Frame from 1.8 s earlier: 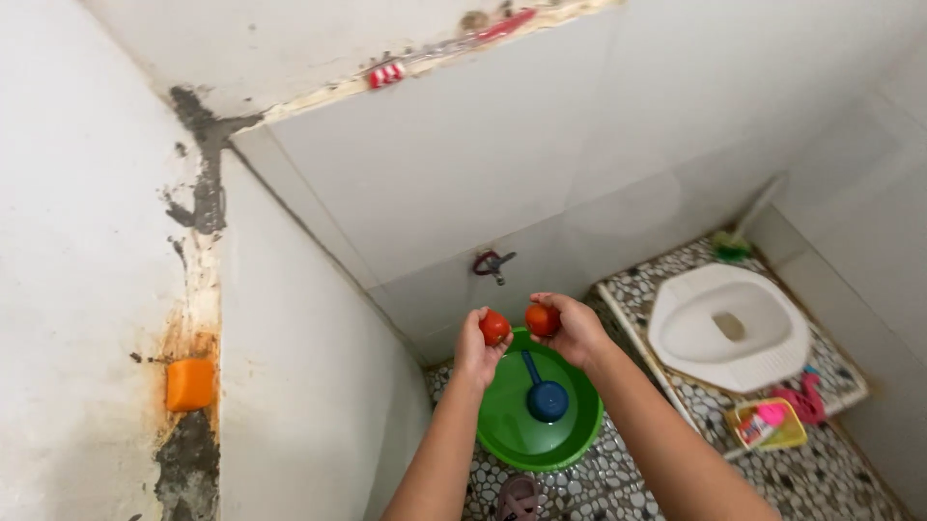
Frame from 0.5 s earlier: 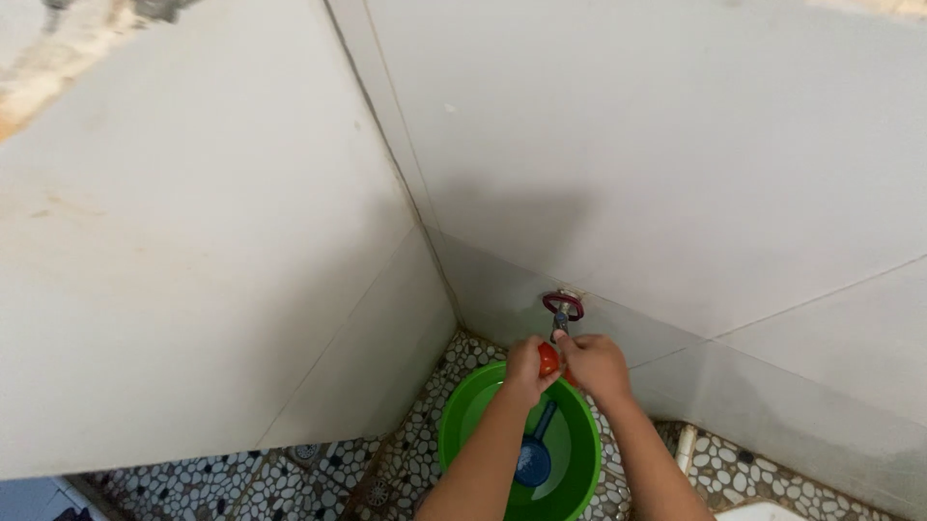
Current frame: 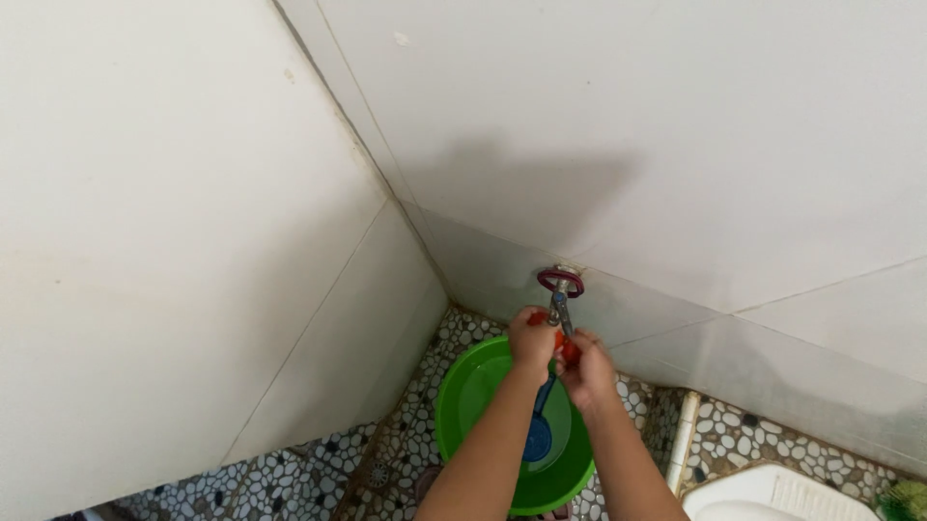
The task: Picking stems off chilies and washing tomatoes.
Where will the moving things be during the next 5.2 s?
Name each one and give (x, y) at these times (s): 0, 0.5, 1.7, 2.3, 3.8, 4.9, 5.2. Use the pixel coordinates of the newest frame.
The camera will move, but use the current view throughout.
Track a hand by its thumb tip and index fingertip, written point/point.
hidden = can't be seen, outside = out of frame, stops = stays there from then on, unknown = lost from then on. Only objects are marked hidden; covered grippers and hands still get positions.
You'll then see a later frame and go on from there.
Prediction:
red tomato: (539, 320) (525, 342) (655, 379) (588, 376) (683, 425) (635, 392) (593, 387)
orange-red tomato: (569, 349) (572, 331) hidden (612, 360) (706, 456) (679, 403) (637, 391)
left hand: (559, 321)/(553, 317) (546, 337)/(529, 327) (641, 358)/(648, 353) (561, 354)/(570, 361) (662, 403)/(665, 400) (617, 362)/(625, 366) (582, 364)/(575, 362)
right hand: (570, 337)/(574, 325) (562, 339)/(569, 321) (662, 361)/(649, 354) (617, 339)/(606, 342) (722, 436)/(720, 424) (686, 396)/(683, 374) (630, 391)/(638, 369)

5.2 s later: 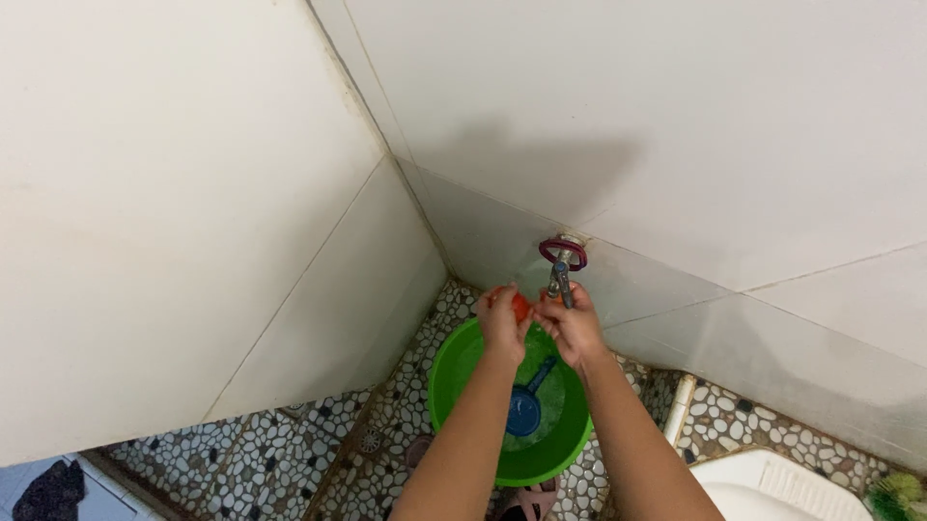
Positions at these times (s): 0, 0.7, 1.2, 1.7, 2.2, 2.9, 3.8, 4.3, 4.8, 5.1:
red tomato: (517, 307) (579, 314) (523, 320) (567, 325) (596, 330) (572, 330) (524, 336) (575, 328) (547, 335) (574, 338)
orange-red tomato: (552, 302) (614, 319) (566, 303) (602, 322) (641, 340) (608, 332) (538, 323) (607, 347) (572, 328) (559, 331)
left hand: (506, 284)/(503, 287) (564, 289)/(572, 299) (491, 301)/(519, 301) (548, 302)/(571, 316) (582, 296)/(603, 315) (558, 299)/(574, 313) (502, 315)/(515, 322) (557, 307)/(574, 310) (531, 308)/(543, 313) (551, 309)/(576, 327)
right hand: (545, 303)/(554, 284) (629, 303)/(621, 295) (565, 298)/(568, 288) (623, 307)/(592, 305) (657, 330)/(647, 325) (628, 312)/(616, 307) (539, 303)/(539, 311) (629, 328)/(620, 329) (577, 302)/(566, 314) (591, 315)/(591, 329)

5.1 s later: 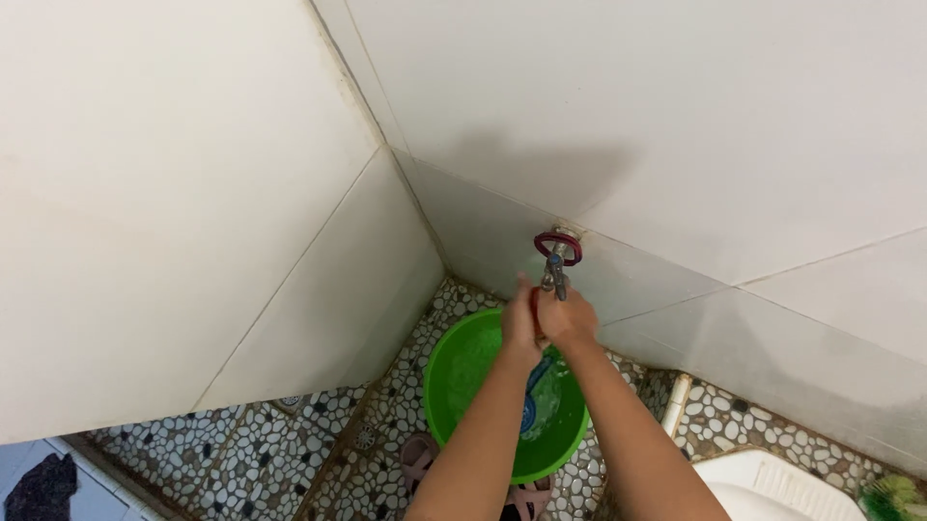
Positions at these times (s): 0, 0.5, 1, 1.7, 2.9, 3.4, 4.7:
red tomato: (535, 304) (527, 324) (504, 324) (448, 310) (74, 405) (93, 412) (54, 405)
orange-red tomato: (521, 301) (500, 310) (478, 320) (407, 344) (5, 472) outside outside
metal faucet lever: (558, 276) (525, 281) (521, 279) (544, 196) stops
left hand: (508, 280)/(536, 294) (504, 285)/(528, 285) (461, 305)/(488, 308) (373, 327)/(393, 306) (8, 450)/outside outside outside
right hand: (546, 279)/(550, 293) (518, 293)/(535, 284) (523, 297)/(519, 276) (443, 281)/(432, 288) (73, 425)/(43, 410) (97, 424)/(69, 418) (67, 383)/(40, 400)

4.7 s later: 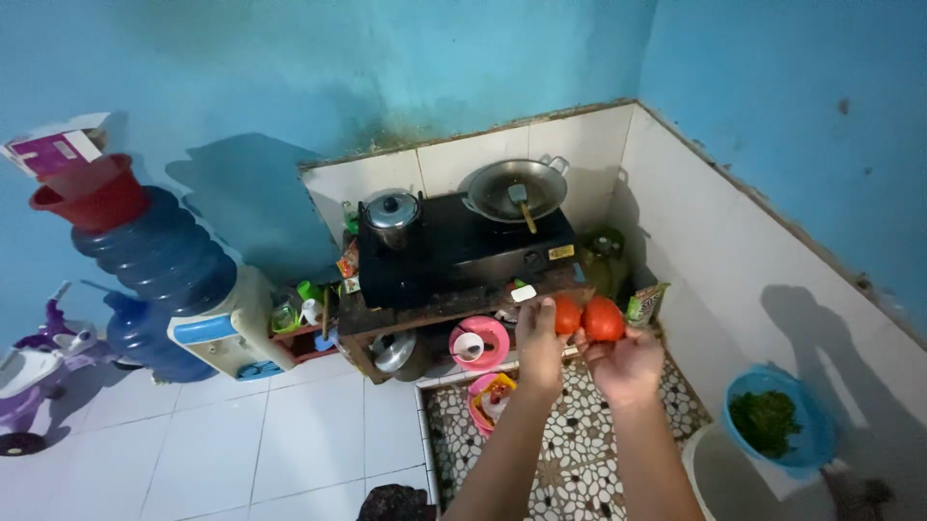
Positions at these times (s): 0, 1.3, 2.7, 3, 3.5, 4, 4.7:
red tomato: (603, 320) (664, 355) outside outside outside outside hidden
orange-red tomato: (565, 316) (628, 347) outside outside outside outside outside
left hand: (542, 303)/(550, 301) (621, 330)/(619, 328) outside/(727, 513) outside outside outside outside
right hand: (629, 323)/(600, 306) (687, 352)/(669, 341) outside outside outside outside unknown

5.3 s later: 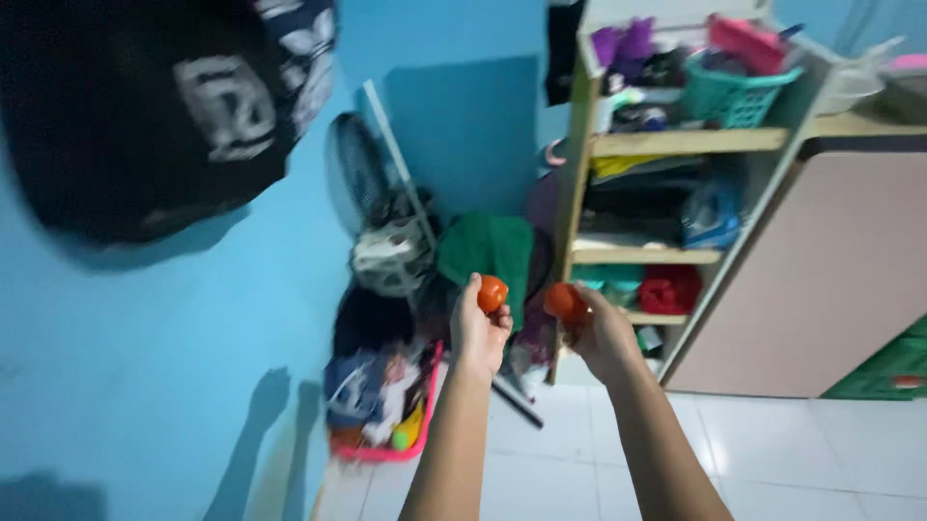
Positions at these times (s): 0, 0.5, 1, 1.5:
red tomato: (566, 304) (685, 206) (768, 152) (817, 81)
orange-red tomato: (491, 294) (607, 200) (729, 147) (768, 82)
left hand: (471, 275)/(489, 285) (596, 182)/(604, 194) (725, 127)/(725, 137) (782, 76)/(762, 76)
right hand: (582, 283)/(565, 289) (708, 187)/(692, 197) (787, 133)/(766, 144) (832, 67)/(817, 73)

